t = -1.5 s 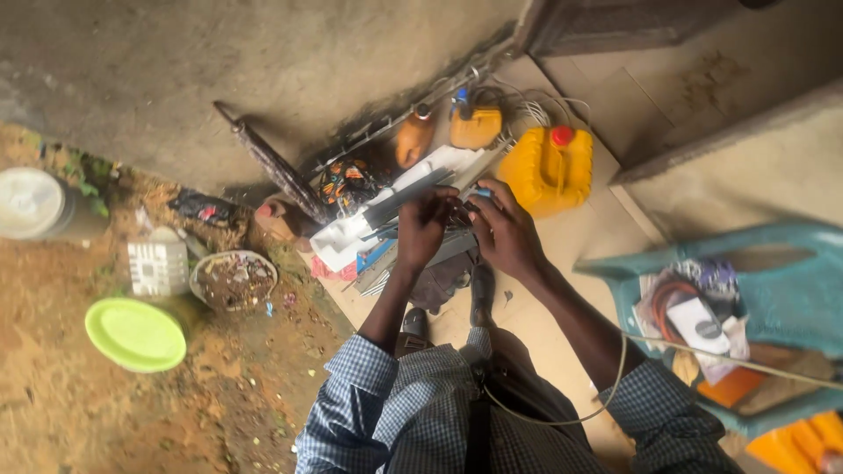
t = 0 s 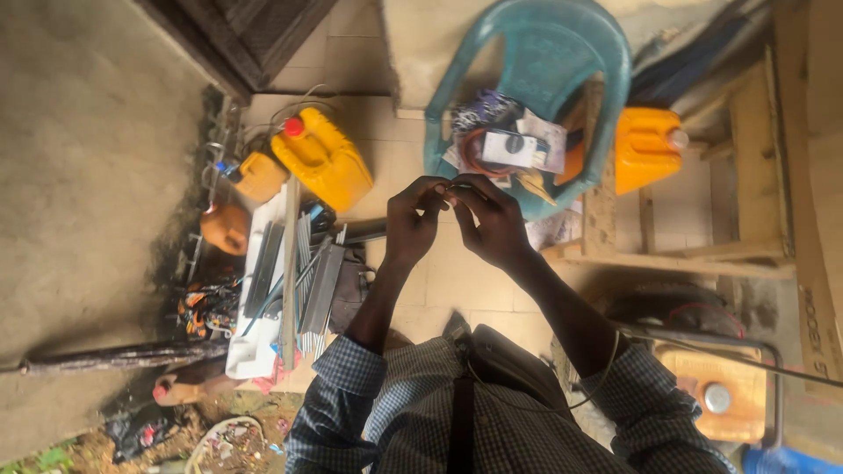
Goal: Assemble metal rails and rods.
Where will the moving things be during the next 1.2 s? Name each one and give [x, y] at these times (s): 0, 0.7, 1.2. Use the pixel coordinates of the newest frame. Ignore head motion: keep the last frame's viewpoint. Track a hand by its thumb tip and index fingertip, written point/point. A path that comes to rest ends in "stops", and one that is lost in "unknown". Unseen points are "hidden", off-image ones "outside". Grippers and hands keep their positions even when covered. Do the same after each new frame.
small light-blue piece: [448, 188] [586, 205] [660, 236]
left hand: [439, 191]/[450, 186] [576, 190]/[578, 197] [650, 220]/[650, 226]
right hand: [456, 203]/[448, 192] [592, 220]/[594, 212] [669, 253]/[674, 245]

